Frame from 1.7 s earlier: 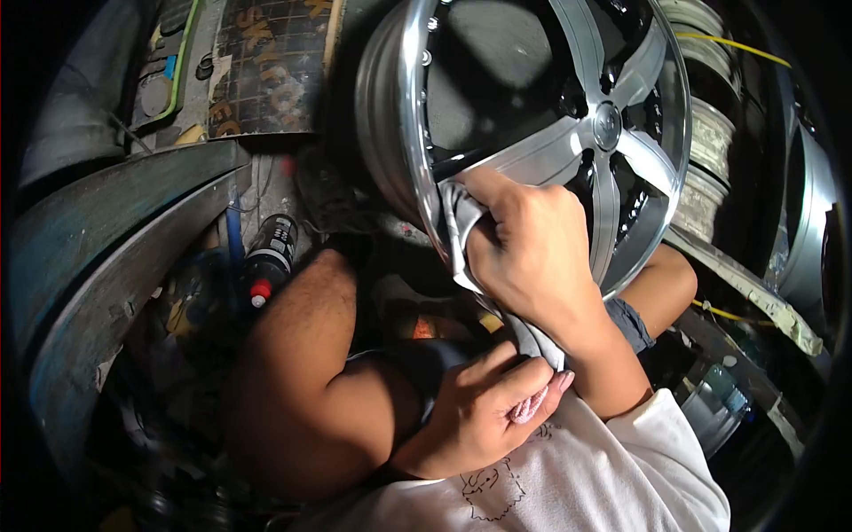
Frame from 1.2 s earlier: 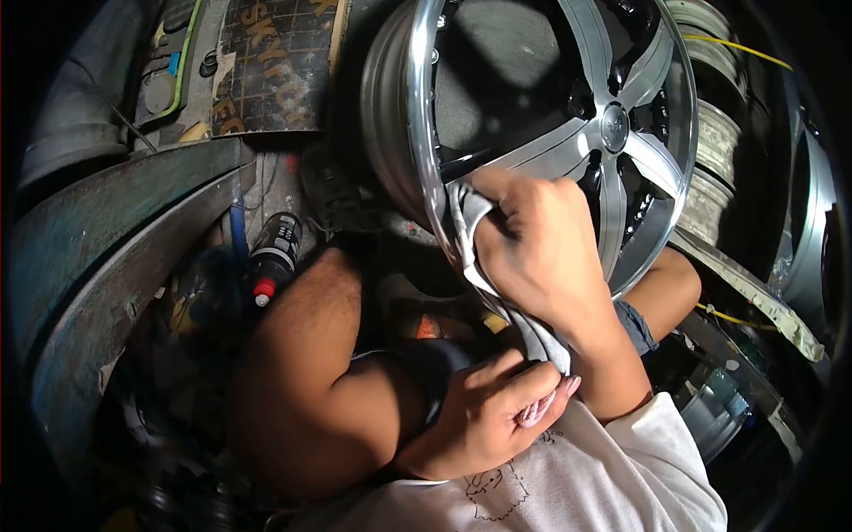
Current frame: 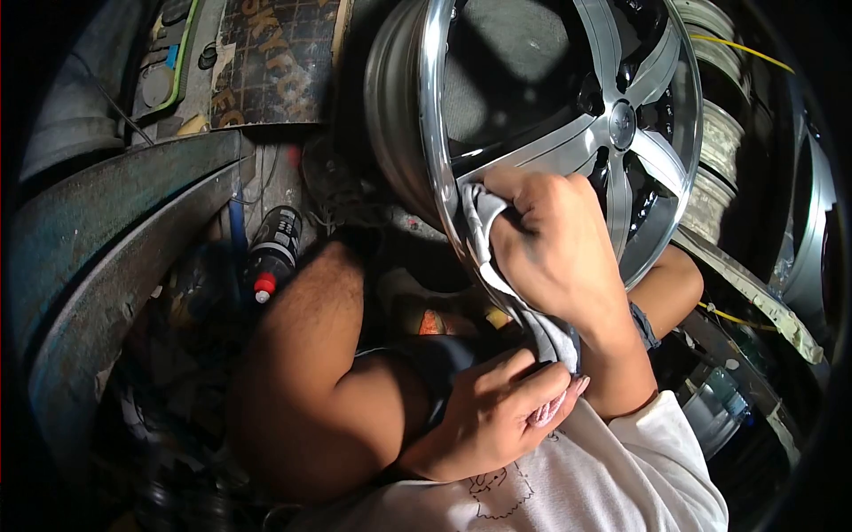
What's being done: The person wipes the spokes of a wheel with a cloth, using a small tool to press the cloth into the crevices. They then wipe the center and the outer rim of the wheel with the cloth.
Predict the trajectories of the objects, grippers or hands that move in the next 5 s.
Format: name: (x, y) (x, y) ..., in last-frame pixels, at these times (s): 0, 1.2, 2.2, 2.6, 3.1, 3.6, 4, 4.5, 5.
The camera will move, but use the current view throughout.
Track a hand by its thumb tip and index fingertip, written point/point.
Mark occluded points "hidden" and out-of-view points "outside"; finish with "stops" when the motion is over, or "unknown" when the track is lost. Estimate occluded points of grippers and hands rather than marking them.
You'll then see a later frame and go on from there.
light gray cloth: (495, 282) (500, 276) (502, 271) (499, 275) (502, 270) (507, 268) (510, 268) (505, 269) (501, 271)
right hand: (497, 210)/(496, 207) (501, 209)/(508, 215) (504, 207)/(515, 207) (502, 206)/(517, 216) (504, 203)/(514, 208) (509, 204)/(511, 206) (512, 209)/(516, 211) (509, 199)/(518, 194) (505, 207)/(517, 200)

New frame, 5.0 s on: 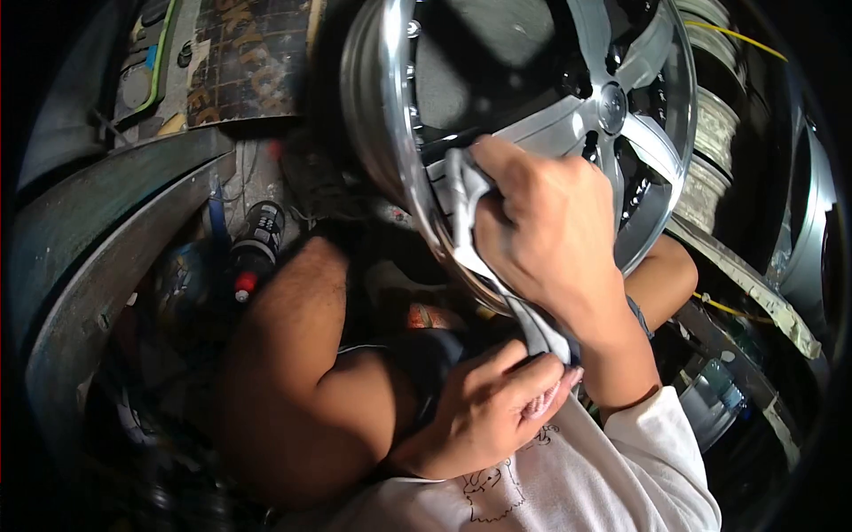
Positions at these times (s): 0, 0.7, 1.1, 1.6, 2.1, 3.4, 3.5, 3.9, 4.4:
light gray cloth: (479, 266) (484, 282) (485, 276) (480, 277) (466, 278) (494, 268) (495, 261) (508, 270) (509, 277)
right hand: (482, 197)/(495, 189) (487, 208)/(502, 214) (504, 206)/(485, 181) (493, 207)/(489, 195) (479, 206)/(493, 208) (498, 191)/(513, 203) (500, 185)/(514, 197) (510, 196)/(524, 207) (515, 198)/(528, 209)

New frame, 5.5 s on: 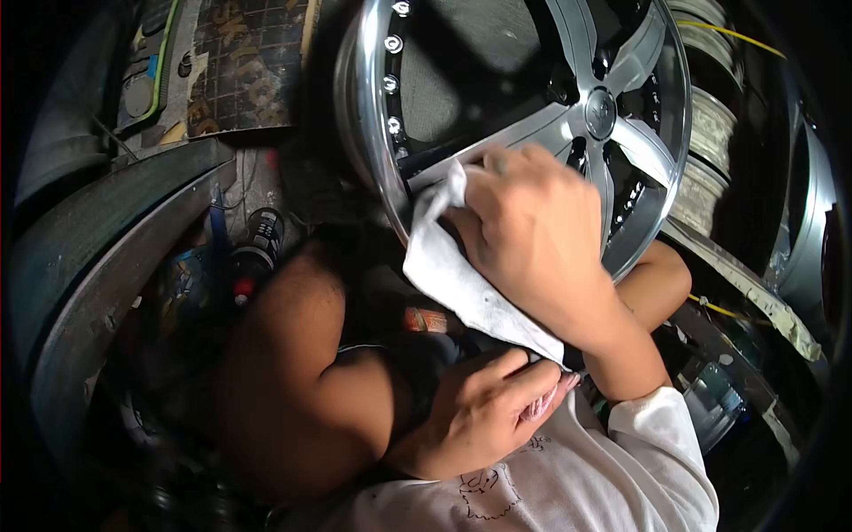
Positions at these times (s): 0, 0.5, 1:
light gray cloth: (453, 277) (443, 270) (658, 233)
left hand: (563, 380)/(552, 374) (549, 392)/(540, 379) (589, 427)/(579, 426)
right hand: (454, 205)/(477, 198) (427, 216)/(472, 231) (647, 152)/(648, 156)

